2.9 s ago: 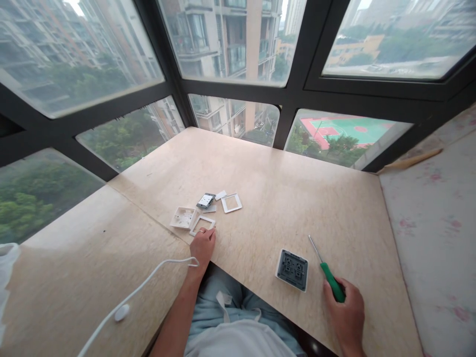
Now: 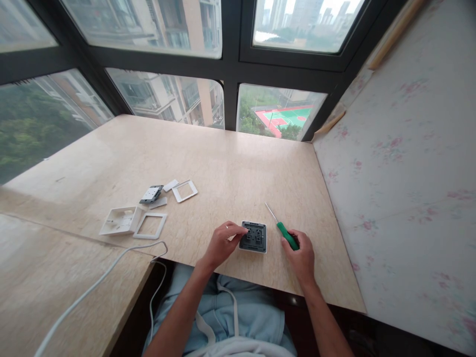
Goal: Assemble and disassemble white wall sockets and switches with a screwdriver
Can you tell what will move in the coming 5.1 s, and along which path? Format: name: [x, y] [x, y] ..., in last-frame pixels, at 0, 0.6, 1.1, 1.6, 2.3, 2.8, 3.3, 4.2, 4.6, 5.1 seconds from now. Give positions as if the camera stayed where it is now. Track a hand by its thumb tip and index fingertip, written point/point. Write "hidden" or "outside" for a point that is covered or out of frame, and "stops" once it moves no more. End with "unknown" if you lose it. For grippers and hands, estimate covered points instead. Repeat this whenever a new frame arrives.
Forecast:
green-handled screwdriver: [283, 229] [282, 229] [282, 229] [282, 228] [282, 228] [296, 231] [265, 222] [258, 220] [252, 219] [243, 218]
left hand: [242, 232]/[248, 233] [243, 236]/[251, 235] [240, 237]/[250, 232] [243, 233]/[246, 232] [249, 248]/[249, 224] [248, 253]/[247, 223] [248, 252]/[246, 224] [248, 253]/[242, 220] stops
right hand: [285, 238]/[288, 233] [285, 238]/[288, 233] [286, 239]/[288, 233] [285, 239]/[288, 233] [286, 238]/[288, 232] [304, 236]/[319, 230] [272, 224]/[276, 207] [263, 219]/[266, 204] [254, 221]/[257, 204] [243, 223]/[233, 204]

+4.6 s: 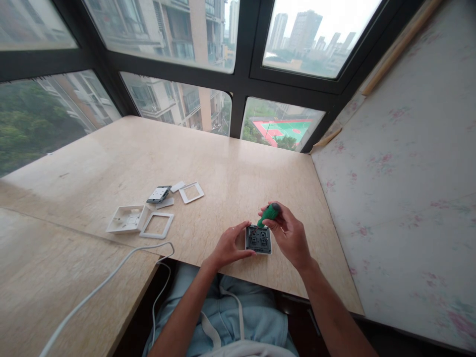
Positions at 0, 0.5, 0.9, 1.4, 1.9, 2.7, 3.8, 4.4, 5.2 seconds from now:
white socket box with dark module: [258, 240] [258, 240] [258, 241] [258, 240] [258, 240] [258, 240] [258, 240] [258, 240] [264, 249]
left hand: [255, 254]/[249, 222] [255, 254]/[249, 223] [255, 254]/[250, 223] [255, 254]/[250, 223] [255, 254]/[249, 223] [255, 254]/[249, 223] [255, 254]/[249, 223] [255, 254]/[249, 222] [270, 227]/[265, 220]
right hand: [265, 221]/[268, 205] [258, 222]/[249, 204] [259, 219]/[264, 218] [268, 221]/[254, 208] [269, 226]/[249, 206] [261, 225]/[250, 213] [261, 226]/[254, 215] [258, 222]/[258, 211] [261, 241]/[256, 199]

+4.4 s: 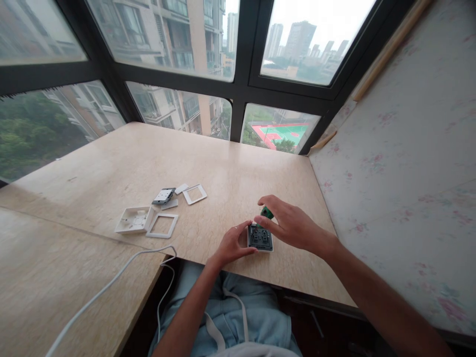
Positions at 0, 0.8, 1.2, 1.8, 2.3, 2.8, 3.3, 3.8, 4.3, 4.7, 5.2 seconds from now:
left hand: [257, 251]/[251, 221] [271, 223]/[267, 216] [262, 230]/[264, 213] [258, 213]/[268, 212] [268, 214]/[265, 215] [272, 215]/[261, 210] [265, 209]/[265, 211] [258, 205]/[271, 214] [264, 207]/[264, 207] [252, 197]/[260, 229] [266, 204]/[267, 210]
right hand: [260, 218]/[260, 208] [264, 235]/[258, 197] [260, 259]/[260, 220] [261, 253]/[264, 224] stops

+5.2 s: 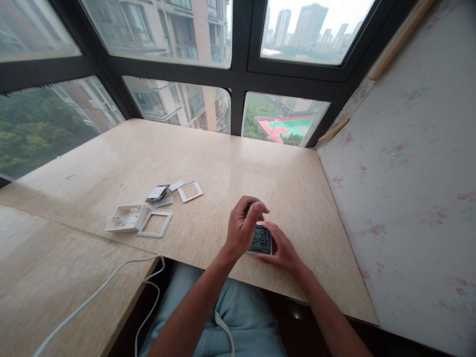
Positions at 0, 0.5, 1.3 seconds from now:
green-handled screwdriver: [254, 210] [263, 241] [248, 225]
left hand: [259, 204]/[262, 210] [285, 228]/[264, 250] [256, 213]/[256, 228]

